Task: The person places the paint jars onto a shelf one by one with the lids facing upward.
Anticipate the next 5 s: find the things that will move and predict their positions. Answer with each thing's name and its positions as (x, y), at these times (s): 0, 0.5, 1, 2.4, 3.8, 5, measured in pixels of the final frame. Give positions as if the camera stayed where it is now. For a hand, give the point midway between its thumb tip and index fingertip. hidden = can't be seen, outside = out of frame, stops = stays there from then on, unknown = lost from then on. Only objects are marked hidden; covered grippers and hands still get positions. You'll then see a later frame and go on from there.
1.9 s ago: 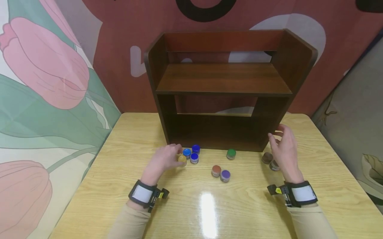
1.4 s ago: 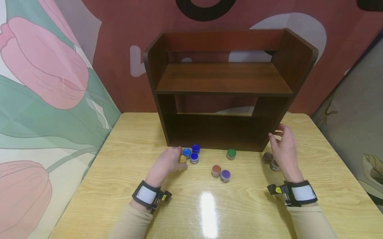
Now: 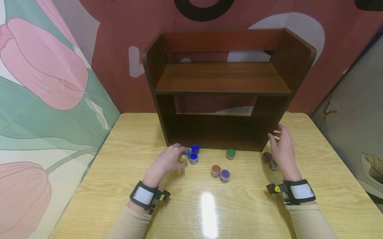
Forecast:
left hand: (188, 160) (188, 159) (188, 160) (191, 170) stops

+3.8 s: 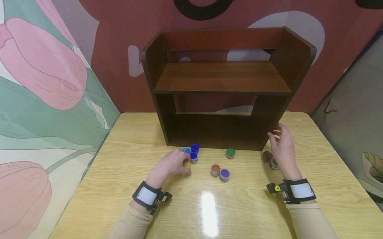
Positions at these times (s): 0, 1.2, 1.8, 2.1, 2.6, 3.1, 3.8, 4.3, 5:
yellow paint jar: (187, 165) (187, 165) (187, 164) (187, 162) (187, 158) (187, 152) (186, 145) (185, 138) (180, 121)
left hand: (192, 169) (192, 168) (193, 167) (193, 165) (192, 159) (192, 151) (190, 145) (189, 137) (184, 119)

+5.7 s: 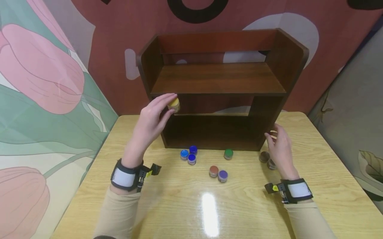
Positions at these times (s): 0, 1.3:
yellow paint jar: (174, 105) (172, 79)
left hand: (177, 103) (175, 76)

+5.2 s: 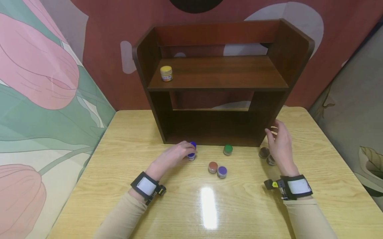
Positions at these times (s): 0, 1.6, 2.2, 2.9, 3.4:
dark blue paint jar: (191, 155) (192, 148) (192, 136) (193, 112) (193, 98)
left hand: (195, 157) (197, 149) (197, 137) (197, 112) (198, 97)

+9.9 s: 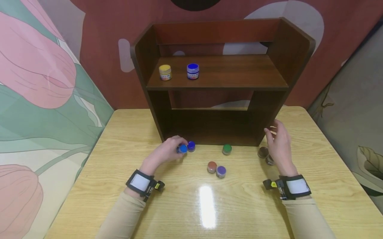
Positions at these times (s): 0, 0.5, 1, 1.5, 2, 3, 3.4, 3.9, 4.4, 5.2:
light blue paint jar: (183, 149) (182, 150) (181, 150) (181, 150) (182, 150) (185, 138) (188, 132) (194, 120) (201, 108) (214, 80)
left hand: (188, 151) (187, 151) (187, 152) (186, 152) (186, 151) (189, 140) (193, 133) (197, 120) (204, 108) (217, 79)

